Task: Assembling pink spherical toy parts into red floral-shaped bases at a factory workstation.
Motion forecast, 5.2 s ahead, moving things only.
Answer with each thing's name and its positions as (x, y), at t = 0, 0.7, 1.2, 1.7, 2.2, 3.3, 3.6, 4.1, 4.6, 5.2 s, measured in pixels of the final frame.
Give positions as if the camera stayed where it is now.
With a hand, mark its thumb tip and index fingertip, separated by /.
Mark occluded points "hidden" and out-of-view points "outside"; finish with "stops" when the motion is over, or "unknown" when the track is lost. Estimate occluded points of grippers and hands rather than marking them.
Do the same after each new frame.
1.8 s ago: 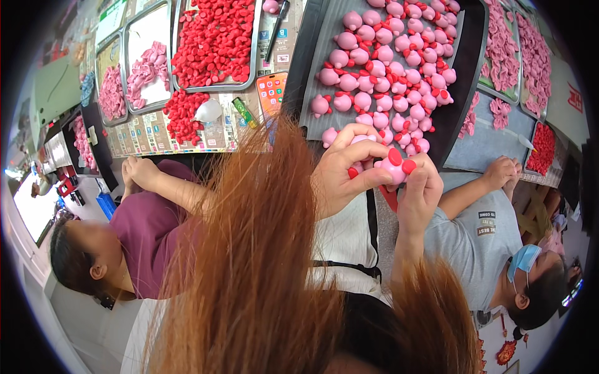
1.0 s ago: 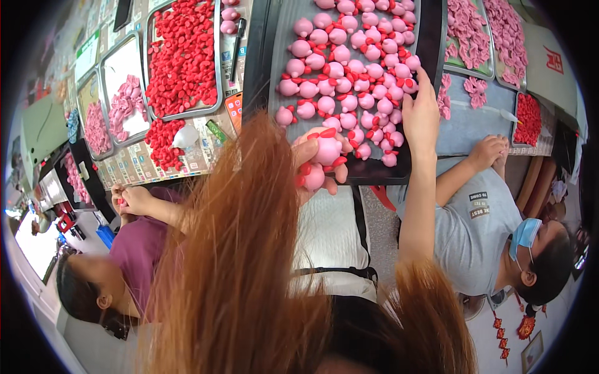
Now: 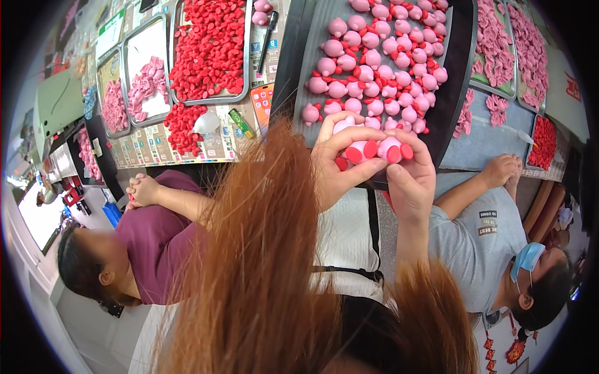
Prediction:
pink ball toy with red feet: (360, 151) (358, 153) (323, 105) hidden hidden hidden hidden hidden hidden hidden
few pink toys with red feet: (343, 145) (343, 163) hidden hidden hidden hidden hidden hidden hidden hidden
pink ball toy with red feet: (392, 150) (395, 166) (418, 154) (417, 145) (358, 139) (367, 153) (370, 159) (363, 158) (354, 162) (321, 115)
pink ball toy with red feet: hidden hidden hidden hidden (422, 103) (398, 149) (396, 154) (401, 153) (379, 151) (410, 122)
left hand: (379, 167)/(379, 139) (373, 168)/(377, 146) (345, 127)/(342, 109) (368, 141)/(370, 120) (370, 146)/(371, 122) (394, 165)/(392, 128) (392, 170)/(395, 138) (392, 171)/(390, 140) (385, 167)/(381, 137) (332, 129)/(340, 108)
right hand: (394, 168)/(398, 130) (380, 172)/(397, 150) (436, 162)/(415, 126) (428, 146)/(402, 132) (418, 104)/(432, 95) (399, 167)/(415, 139) (392, 167)/(406, 145) (412, 161)/(411, 141) (400, 153)/(397, 134) (406, 130)/(419, 108)

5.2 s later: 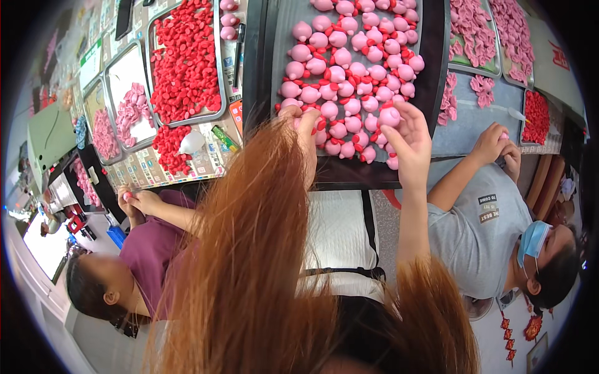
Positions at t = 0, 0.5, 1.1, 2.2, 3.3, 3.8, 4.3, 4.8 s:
pink ball toy with red feet: (389, 117) (388, 144) (357, 136) hidden hidden hidden hidden hidden
pink ball toy with red feet: hidden hidden hidden (393, 98) (401, 116) hidden hidden hidden
handful of pink toys with red feet: hidden hidden hidden hidden hidden (389, 81) (384, 80) (401, 108)
left hand: (311, 135)/(316, 113) (316, 139)/(314, 117) (327, 141)/(324, 124) (344, 142)/(346, 126) (343, 136)/(347, 111) (328, 125)/(326, 104) (336, 127)/(338, 115) (340, 129)/(342, 116)
right hand: (386, 126)/(397, 102) (404, 157)/(388, 117) (360, 137)/(367, 114) (388, 110)/(394, 86) (383, 117)/(402, 93) (373, 82)/(396, 67) (372, 79)/(387, 67) (420, 92)/(396, 74)

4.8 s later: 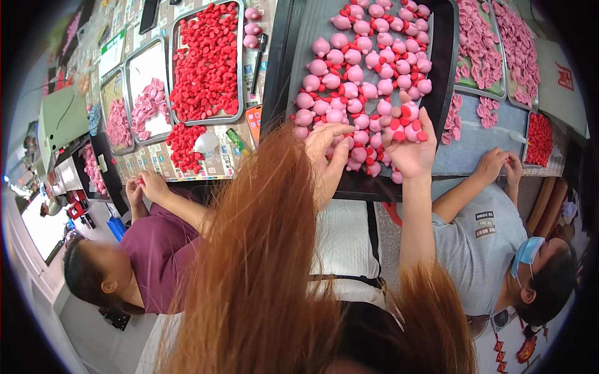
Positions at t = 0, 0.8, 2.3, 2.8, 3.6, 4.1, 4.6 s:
handful of pink toys with red feet: (404, 125) (381, 157) (385, 168) (348, 151) (353, 157) (349, 147) (335, 147)
left hand: (347, 141)/(350, 129) (379, 173)/(382, 133) (376, 186)/(376, 149) (335, 133)/(358, 133) (372, 173)/(365, 137) (351, 159)/(346, 134) (345, 156)/(340, 134)
right hand: (423, 111)/(402, 93) (402, 143)/(365, 138) (406, 137)/(359, 125) (400, 159)/(394, 124) (409, 166)/(386, 134) (392, 153)/(403, 123) (385, 145)/(394, 112)

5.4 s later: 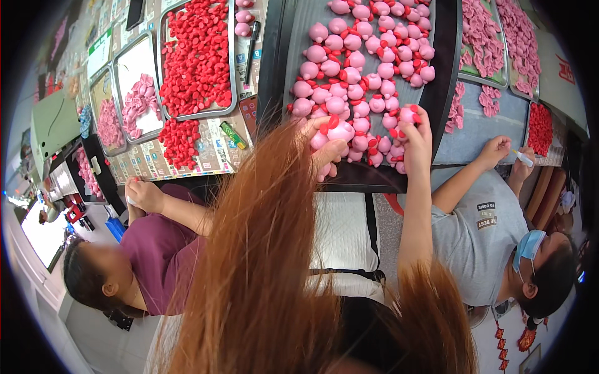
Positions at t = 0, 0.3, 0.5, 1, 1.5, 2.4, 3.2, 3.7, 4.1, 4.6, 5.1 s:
handful of pink toys with red feet: (332, 135) (332, 135) (331, 132) (328, 109) (327, 111) hidden hidden hidden hidden hidden hidden
handful of pink toys with red feet: (407, 120) (414, 130) (407, 134) (408, 141) (393, 129) hidden hidden hidden hidden hidden hidden
pink ball toy with red feet: hidden hidden hidden hidden hidden (382, 134) (385, 142) (384, 148) hidden hidden hidden
left hand: (339, 145)/(334, 124) (340, 143)/(335, 124) (344, 141)/(336, 120) (332, 125)/(329, 101) (338, 130)/(330, 104) (368, 136)/(369, 124) (365, 142)/(365, 127) (384, 160)/(377, 128) (344, 135)/(342, 109) (347, 154)/(348, 135) (351, 172)/(353, 159)
right hand: (402, 124)/(406, 106) (433, 136)/(423, 111) (433, 127)/(415, 110) (425, 126)/(410, 118) (382, 127)/(397, 109) (378, 145)/(383, 115) (381, 153)/(390, 122) (400, 145)/(379, 130) (397, 160)/(400, 144) (412, 106)/(422, 81) (402, 64)/(410, 39)

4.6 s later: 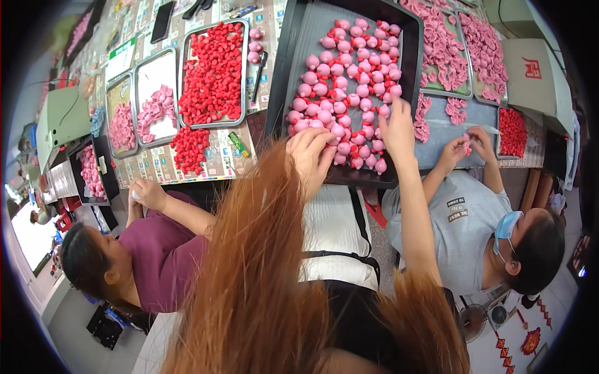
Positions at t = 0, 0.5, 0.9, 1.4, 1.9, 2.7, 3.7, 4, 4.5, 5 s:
smartphone: (257, 129) (257, 129) (257, 129) (257, 129) (257, 129) (257, 129) (257, 129) (269, 128) (264, 144) (329, 229)
pink ball toy with red feet: hidden hidden (388, 83) (373, 145) (355, 171) (352, 186) hidden hidden hidden hidden
pink ball toy with red feet: hidden hidden hidden (387, 162) (387, 166) (403, 195) (366, 148) hidden hidden hidden
left hand: (332, 149)/(333, 135) (335, 159)/(336, 149) (338, 158)/(340, 148) (371, 168)/(372, 124) (363, 193)/(361, 149) (361, 207)/(357, 162) (275, 140)/(264, 129) (282, 152)/(259, 141) (278, 166)/(259, 156) (264, 209)/(276, 187)
right hand: (385, 119)/(391, 97) (378, 87)/(384, 66) (381, 86)/(386, 75) (396, 142)/(373, 120) (391, 174)/(388, 137) (389, 208)/(415, 161) (360, 146)/(369, 136) (362, 147)/(373, 130) (323, 209)/(325, 195) (305, 246)/(315, 215)

